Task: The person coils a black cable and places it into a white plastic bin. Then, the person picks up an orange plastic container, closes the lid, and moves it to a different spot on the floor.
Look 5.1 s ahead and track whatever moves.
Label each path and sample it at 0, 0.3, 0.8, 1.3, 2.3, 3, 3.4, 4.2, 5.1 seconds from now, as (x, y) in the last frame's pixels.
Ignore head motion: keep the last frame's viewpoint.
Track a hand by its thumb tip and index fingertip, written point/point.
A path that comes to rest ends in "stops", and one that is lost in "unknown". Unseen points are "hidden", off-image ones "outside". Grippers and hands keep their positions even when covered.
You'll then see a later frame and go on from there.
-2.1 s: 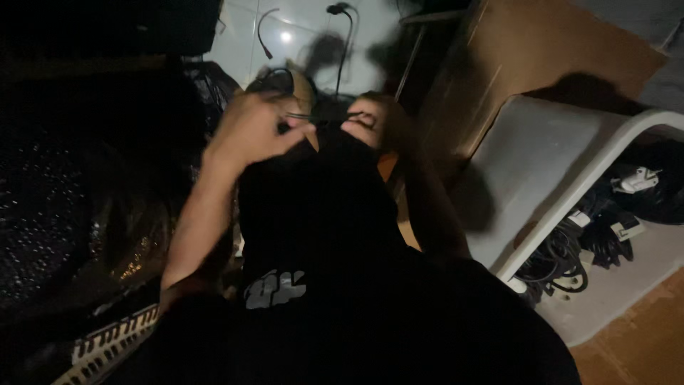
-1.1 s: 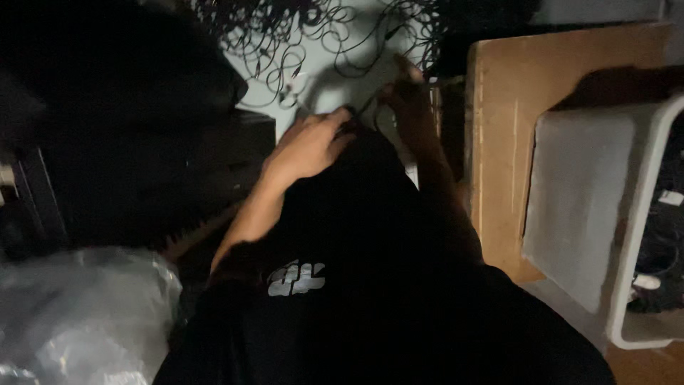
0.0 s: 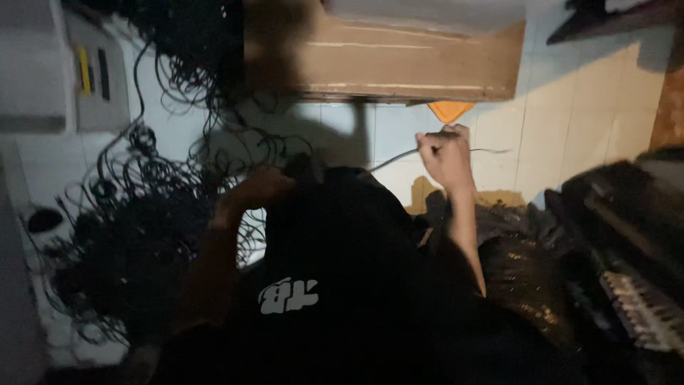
black cable: (299, 168) (356, 185) (347, 197) (397, 187) (409, 224) (411, 159) (390, 160) (401, 199) (400, 191)
thin black wire: (438, 145) (448, 160) stops
left hand: (295, 181)/(278, 194) (359, 193)/(362, 186) (346, 187)/(349, 222) (420, 176)/(417, 186) (429, 213)/(434, 228) (422, 147)/(441, 153) (403, 170)/(396, 170) (425, 208)/(400, 220) (409, 217)/(399, 218)
right hand: (420, 138)/(422, 149) (360, 176)/(367, 182) (340, 223)/(334, 214) (391, 210)/(373, 218) (417, 209)/(410, 220) (402, 181)/(388, 195) (438, 177)/(424, 193) (422, 180)/(411, 195) (410, 189)/(408, 200)

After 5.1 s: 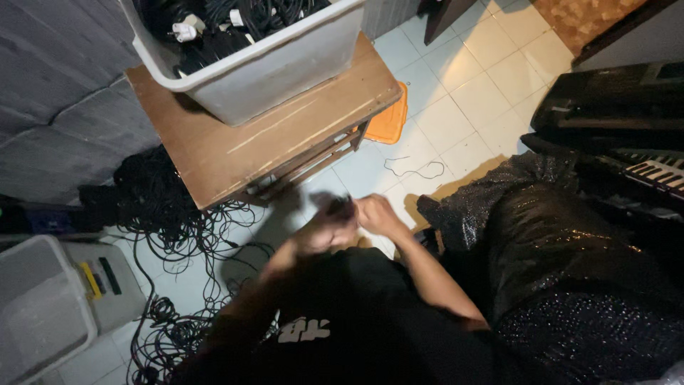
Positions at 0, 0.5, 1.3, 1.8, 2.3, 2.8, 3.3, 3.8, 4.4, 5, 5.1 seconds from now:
black cable: (341, 210) (324, 208) (329, 208) (348, 223) (334, 211) (325, 195) (317, 196) (343, 189) (339, 177) (335, 126) (327, 111)
left hand: (352, 223)/(350, 230) (307, 180)/(317, 194) (320, 179)/(325, 183) (360, 244)/(362, 247) (344, 214)/(349, 217) (329, 184)/(345, 186) (323, 187)/(335, 192) (345, 220)/(345, 197) (330, 162)/(337, 154) (319, 126)/(325, 114) (308, 109)/(313, 96)
right hand: (352, 204)/(361, 215) (347, 219)/(353, 235) (354, 220)/(357, 239) (353, 187)/(367, 191) (343, 205)/(343, 199) (335, 203)/(333, 181) (314, 206)/(320, 179) (342, 193)/(349, 176) (342, 175)/(347, 159) (336, 126)/(335, 105) (329, 113)/(326, 94)

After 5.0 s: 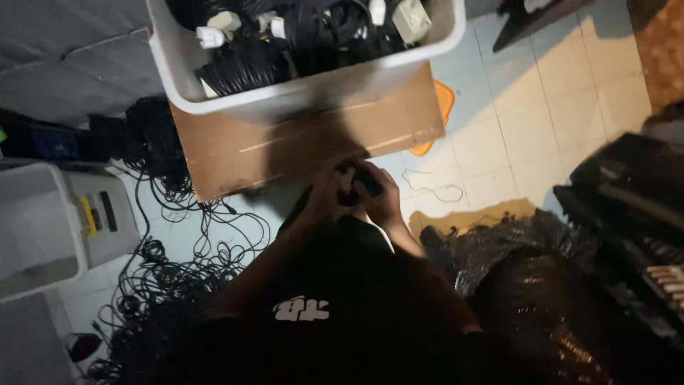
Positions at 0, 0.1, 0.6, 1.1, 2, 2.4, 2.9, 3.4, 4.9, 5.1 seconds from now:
black cable: (356, 182) (351, 169) (309, 31) outside outside outside hidden hidden hidden hidden
left hand: (339, 176)/(350, 161) (331, 164)/(341, 147) (279, 34)/outside outside outside (279, 7)/outside (311, 12)/outside (430, 161)/(445, 120) (608, 51)/(599, 56) (585, 36)/(577, 40)
right hand: (357, 185)/(363, 163) (354, 170)/(356, 148) (306, 32)/outside outside outside outside (344, 66)/(343, 49) (431, 153)/(435, 132) (644, 45)/(634, 38) (612, 28)/(599, 27)

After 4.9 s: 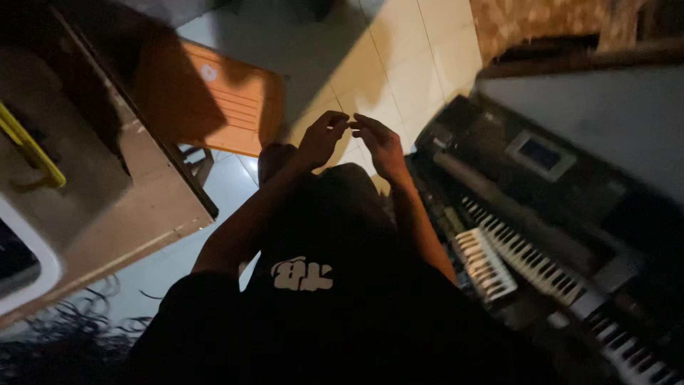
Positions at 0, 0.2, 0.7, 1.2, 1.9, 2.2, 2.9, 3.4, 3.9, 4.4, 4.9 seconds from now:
orange plastic lid: (214, 96) (214, 96) (214, 96) (214, 96) (214, 96) (236, 96) (283, 95) (270, 84) (285, 86) (362, 77) (445, 75)
left hand: (343, 124)/(344, 119) (318, 106)/(317, 102) (310, 109)/(305, 105) (342, 124)/(336, 126) (289, 115)/(275, 116) (298, 112)/(286, 115) (334, 109)/(327, 110) (275, 120)/(260, 129) (311, 135)/(306, 141) (341, 138)/(340, 142) (366, 139)/(361, 138)
right hand: (363, 132)/(358, 116) (329, 113)/(322, 105) (341, 81)/(334, 85) (342, 88)/(335, 88) (295, 100)/(279, 99) (300, 96)/(287, 92) (335, 90)/(328, 86) (293, 56)/(287, 49) (313, 60)/(307, 50) (346, 44)/(333, 29) (408, 23)/(385, 5)

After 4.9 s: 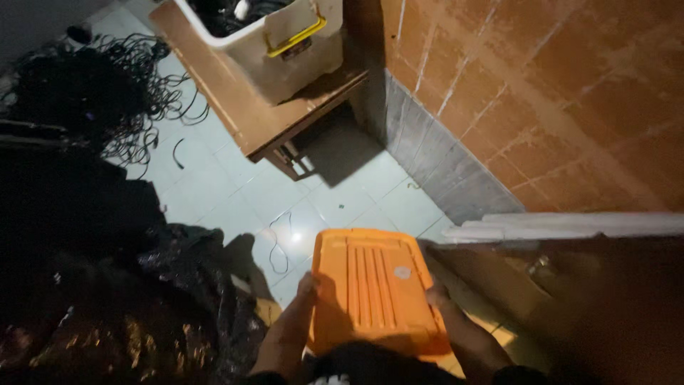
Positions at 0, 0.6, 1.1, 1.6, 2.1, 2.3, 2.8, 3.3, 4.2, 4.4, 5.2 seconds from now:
orange plastic lid: (374, 291) (360, 241) (316, 281) (275, 332) (301, 280) (304, 267) (320, 272) (318, 269) (339, 269) (333, 274) (309, 270)
left hand: (318, 272)/(319, 270) (300, 241)/(295, 232) (323, 252)/(338, 251) (280, 295)/(296, 290) (269, 275)/(283, 268) (255, 267)/(268, 257) (180, 223)/(195, 199) (266, 189)/(262, 142) (351, 178)/(338, 162) (348, 183)/(337, 169) (249, 211)/(243, 190)
right hand: (419, 284)/(425, 261) (432, 213)/(435, 193) (349, 283)/(330, 261) (310, 361)/(292, 324) (339, 215)/(350, 182) (346, 188)/(355, 158) (362, 186)/(364, 168) (366, 184)/(366, 165) (410, 191)/(422, 167) (436, 204)/(460, 181) (447, 228)/(460, 208)

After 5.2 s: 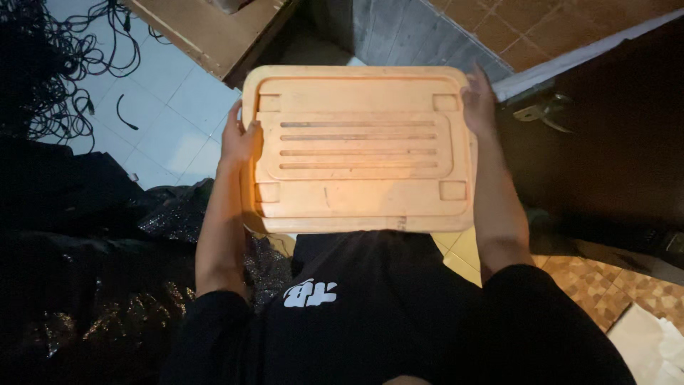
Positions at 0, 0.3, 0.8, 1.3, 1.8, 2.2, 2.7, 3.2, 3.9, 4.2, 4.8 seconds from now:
orange plastic lid: (358, 148) (336, 167) (312, 177) (272, 143) (226, 153) (150, 154) (101, 134) (16, 64) outside outside outside
left hand: (257, 124)/(243, 103) (241, 140)/(231, 123) (215, 169)/(210, 159) (130, 135)/(139, 130) (73, 172)/(99, 169) outside outside outside outside outside outside
right hand: (461, 89)/(473, 65) (417, 122)/(428, 101) (386, 134)/(376, 120) (345, 99)/(325, 96) (303, 97)/(282, 99) (250, 117)/(229, 107) (199, 111)/(201, 112) (126, 30)/(112, 11) outside outside outside

